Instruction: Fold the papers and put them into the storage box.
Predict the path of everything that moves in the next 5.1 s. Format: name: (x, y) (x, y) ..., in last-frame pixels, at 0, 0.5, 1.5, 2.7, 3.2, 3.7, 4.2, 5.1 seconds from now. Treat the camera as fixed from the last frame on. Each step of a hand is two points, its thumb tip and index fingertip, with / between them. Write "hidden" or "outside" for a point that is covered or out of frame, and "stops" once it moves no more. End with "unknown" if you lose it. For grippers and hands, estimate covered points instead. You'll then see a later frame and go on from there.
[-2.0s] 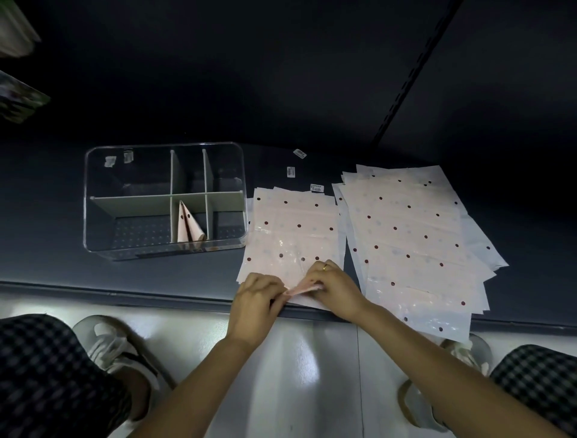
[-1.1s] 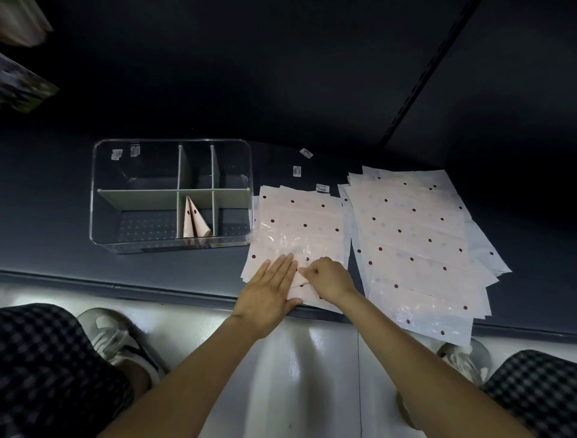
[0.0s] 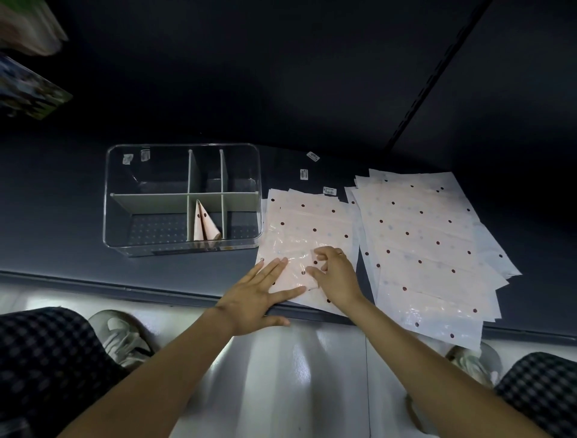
pink polka-dot paper: (298, 275) (297, 254) (241, 208) (206, 220) (211, 221) stops
pink polka-dot paper: hidden (302, 276) (302, 276) (302, 276) (305, 269) (305, 270) (319, 274) (305, 261)
left hand: (290, 318)/(306, 283) (298, 266)/(288, 254) (219, 228)/(218, 216) (198, 232)/(201, 227) (284, 306)/(289, 276) (280, 311)/(281, 310) (286, 268)/(290, 269) (300, 320)/(292, 283)
right hand: (305, 267)/(313, 250) (302, 254)/(303, 251) (255, 208)/(254, 212) (272, 248)/(268, 243) (329, 332)/(329, 310) (336, 309)/(337, 303) (346, 276)/(347, 275) (326, 238)/(347, 244)

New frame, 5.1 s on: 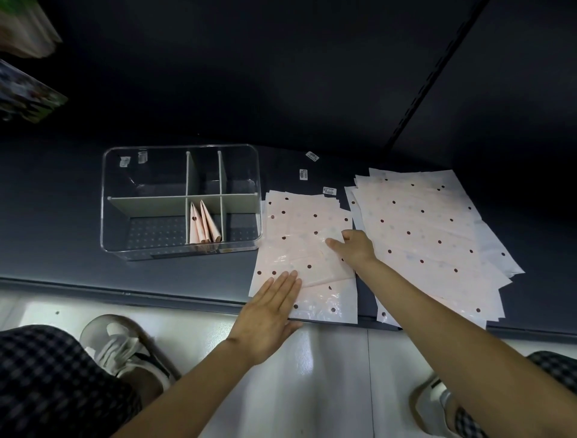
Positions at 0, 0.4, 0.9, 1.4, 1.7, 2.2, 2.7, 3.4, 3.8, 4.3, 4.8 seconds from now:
pink polka-dot paper: (306, 262) (304, 263) (306, 265) (307, 265) (307, 274) (311, 269) (310, 270) (298, 269) (307, 269) (311, 277) (317, 293)
left hand: (301, 322)/(293, 285) (303, 324)/(296, 277) (296, 317)/(298, 276) (295, 299)/(289, 274) (278, 293)/(284, 286) (279, 270)/(274, 254) (311, 308)/(299, 264) (313, 305)/(304, 264) (298, 308)/(298, 268) (296, 302)/(294, 279) (287, 325)/(304, 306)
right hand: (327, 239)/(348, 244) (322, 261)/(324, 242) (345, 300)/(345, 271) (337, 283)/(339, 283) (338, 292)/(337, 287) (337, 268)/(344, 271) (336, 261)/(347, 268) (298, 289)/(301, 255) (330, 268)/(331, 248) (326, 285)/(338, 282) (341, 297)/(335, 291)

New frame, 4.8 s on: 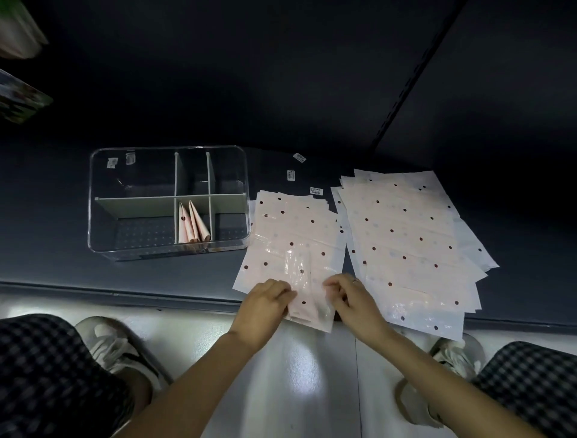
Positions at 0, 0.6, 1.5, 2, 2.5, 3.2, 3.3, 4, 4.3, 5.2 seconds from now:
pink polka-dot paper: (304, 289) (298, 275) (299, 276) (292, 276) (294, 278) (281, 263) (273, 264) (205, 212) (198, 217) (202, 221)
pink polka-dot paper: hidden hidden hidden hidden (306, 302) (306, 302) (306, 302) (306, 302) (306, 302) (302, 285)
left hand: (276, 321)/(292, 303) (286, 276)/(283, 279) (297, 289)/(294, 258) (294, 304)/(287, 262) (290, 295)/(285, 261) (273, 252)/(272, 253) (265, 251)/(264, 250) (186, 229)/(183, 225) (186, 229)/(183, 221) (272, 295)/(272, 276)
right hand: (327, 293)/(322, 287) (304, 275)/(317, 288) (305, 271)/(315, 269) (297, 284)/(304, 252) (298, 264)/(299, 247) (290, 251)/(293, 228) (279, 252)/(275, 241) (214, 201)/(213, 206) (205, 209)/(206, 217) (308, 335)/(305, 292)

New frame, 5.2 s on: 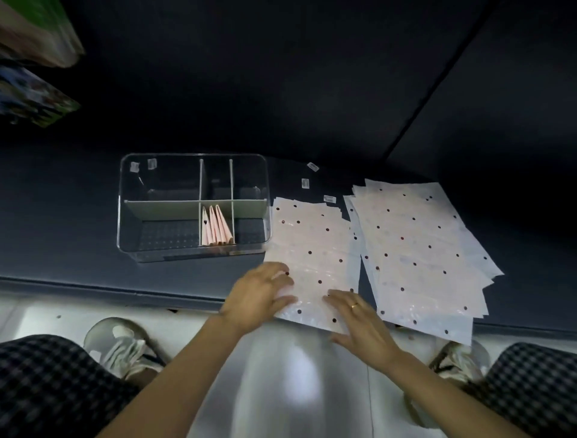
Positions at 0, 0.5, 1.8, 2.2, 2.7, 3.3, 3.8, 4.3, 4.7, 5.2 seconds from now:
pink polka-dot paper: (313, 291) (311, 292) (302, 280) (300, 279) (301, 276) (307, 274) (315, 276) (314, 280) (308, 283) (311, 285)
left hand: (294, 297)/(293, 279) (310, 294)/(303, 297) (311, 327)/(304, 284) (302, 324)/(303, 286) (301, 300)/(294, 275) (278, 270)/(271, 279) (320, 289)/(314, 255) (323, 304)/(320, 265) (314, 305)/(315, 267) (317, 297)/(310, 276)
right hand: (326, 337)/(323, 296) (347, 296)/(345, 308) (319, 320)/(317, 282) (340, 296)/(336, 281) (326, 289)/(332, 290) (343, 271)/(354, 279) (345, 274)/(358, 279) (350, 271)/(355, 260) (324, 300)/(334, 266) (337, 279)/(340, 274)

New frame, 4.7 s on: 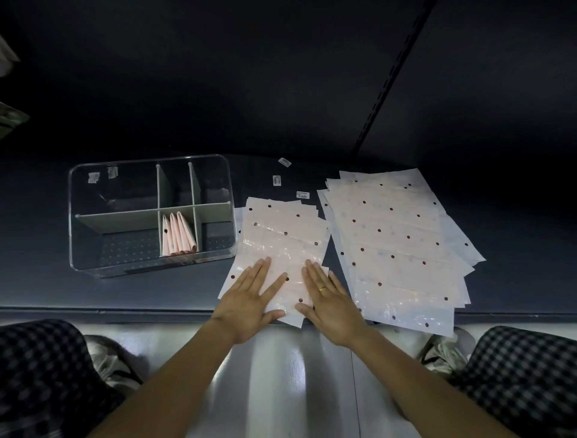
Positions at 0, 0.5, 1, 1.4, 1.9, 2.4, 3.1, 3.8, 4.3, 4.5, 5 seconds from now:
pink polka-dot paper: (289, 282) (292, 284) (293, 293) (291, 291) (278, 277) (282, 281) (278, 281) (267, 256) (223, 226) (203, 221) (186, 229)
left hand: (286, 308)/(285, 268) (288, 300)/(283, 278) (269, 320)/(278, 300) (274, 297)/(277, 279) (267, 283)/(264, 288) (290, 308)/(278, 267) (275, 296)/(275, 264) (261, 250)/(255, 256) (191, 235)/(196, 232) (185, 240)/(184, 239) (176, 244)/(175, 238)
right hand: (297, 301)/(306, 265) (311, 278)/(316, 272) (301, 297)/(305, 304) (292, 306)/(285, 289) (287, 277)/(288, 281) (289, 275)/(290, 278) (283, 308)/(288, 286) (268, 261)/(268, 247) (229, 217)/(231, 219) (208, 213)/(207, 212) (186, 222)/(189, 230)

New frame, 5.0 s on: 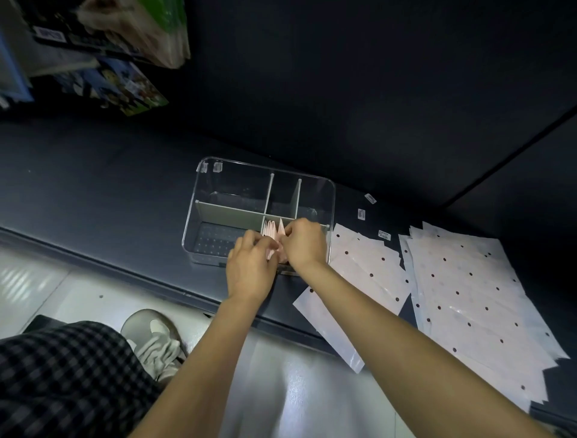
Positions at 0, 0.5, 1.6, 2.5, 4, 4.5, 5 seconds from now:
pink polka-dot paper: (329, 325) (329, 325) (387, 305) (360, 321) (370, 311) (375, 311) (357, 310)
left hand: (274, 252)/(273, 246) (277, 257)/(279, 252) (376, 303)/(371, 283) (363, 362)/(361, 314) (332, 300)/(328, 302) (374, 336)/(370, 296) (369, 346)/(360, 298)
right hand: (287, 234)/(286, 242) (314, 253)/(309, 250) (408, 286)/(408, 294) (358, 358)/(363, 327) (398, 324)/(400, 317) (395, 317)/(399, 317) (356, 325)/(359, 293)

